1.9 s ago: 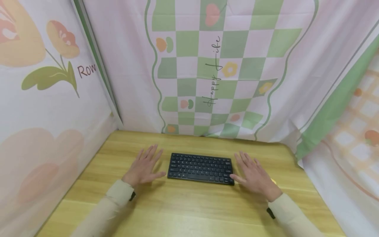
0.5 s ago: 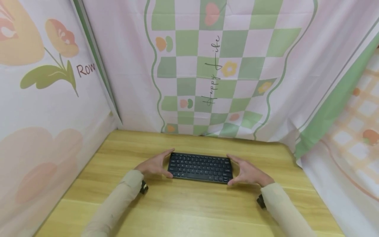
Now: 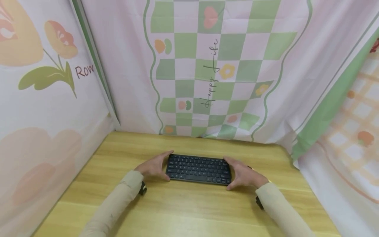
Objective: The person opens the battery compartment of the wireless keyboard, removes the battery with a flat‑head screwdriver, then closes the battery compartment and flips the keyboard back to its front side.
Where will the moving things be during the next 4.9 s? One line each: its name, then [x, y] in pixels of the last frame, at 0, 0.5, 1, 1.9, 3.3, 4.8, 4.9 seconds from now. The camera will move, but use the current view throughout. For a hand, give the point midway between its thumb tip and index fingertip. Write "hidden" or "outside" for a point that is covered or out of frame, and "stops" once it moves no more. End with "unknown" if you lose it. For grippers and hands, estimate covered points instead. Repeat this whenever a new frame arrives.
black wireless keyboard: [198, 169] [198, 169] [199, 168] [191, 147] [198, 144] [221, 150] [219, 150]
left hand: [180, 165] [179, 166] [179, 162] [188, 125] [208, 130] [204, 161] [201, 160]
right hand: [233, 172] [233, 171] [233, 170] [232, 150] [207, 120] [254, 133] [253, 136]

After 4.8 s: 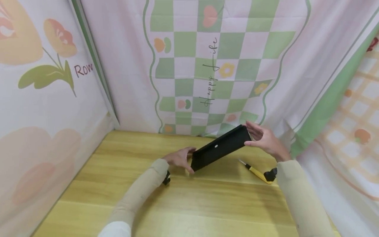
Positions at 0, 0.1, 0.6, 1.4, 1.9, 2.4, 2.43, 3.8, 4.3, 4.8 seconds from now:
black wireless keyboard: [220, 148] [219, 149] [204, 157] [197, 166] stops
black battery cover: hidden hidden [225, 145] [217, 157] [217, 159] [217, 159] [217, 159] hidden [213, 158] [215, 159]
left hand: [203, 160] [200, 159] [183, 158] [178, 163] stops
right hand: [253, 132] [253, 135] [241, 152] [231, 166] [231, 168] [231, 165] [231, 164] [221, 159] [221, 159] [224, 159]

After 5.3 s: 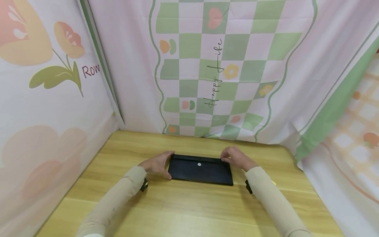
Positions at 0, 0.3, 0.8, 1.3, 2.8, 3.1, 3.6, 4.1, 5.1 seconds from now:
yellow-handled flat-head screwdriver: [260, 174] [260, 174] [260, 174] [260, 174] [260, 174] [257, 172] [257, 171] [257, 168] [241, 157]
right hand: [229, 160] [231, 157] [233, 154] [233, 154] [266, 171] [269, 178] [267, 176] [268, 172] [251, 160]

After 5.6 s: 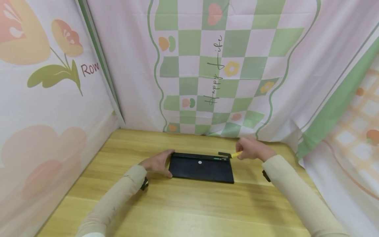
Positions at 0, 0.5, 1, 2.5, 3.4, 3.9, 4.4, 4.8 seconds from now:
yellow-handled flat-head screwdriver: [236, 155] [230, 153] [233, 152] [249, 156] [257, 169] [259, 171] [259, 171] hidden
right hand: [247, 157] [239, 151] [245, 154] [260, 159] [268, 174] [266, 170] [245, 159] [230, 158]

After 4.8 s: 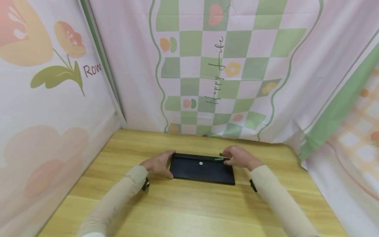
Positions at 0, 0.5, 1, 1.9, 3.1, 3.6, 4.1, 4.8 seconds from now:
green battery: [219, 159] [219, 159] [219, 159] [219, 149] stops
right hand: [231, 159] [228, 160] [229, 160] [229, 149] [234, 151] [235, 155] [237, 153] [234, 156]

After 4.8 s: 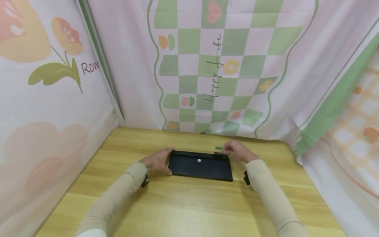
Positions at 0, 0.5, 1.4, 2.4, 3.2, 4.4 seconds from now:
black wireless keyboard: [200, 165] [200, 165] [200, 165] [200, 165] [200, 163] [197, 141]
right hand: [232, 153] [230, 155] [229, 156] [230, 160] [233, 164] [213, 120]

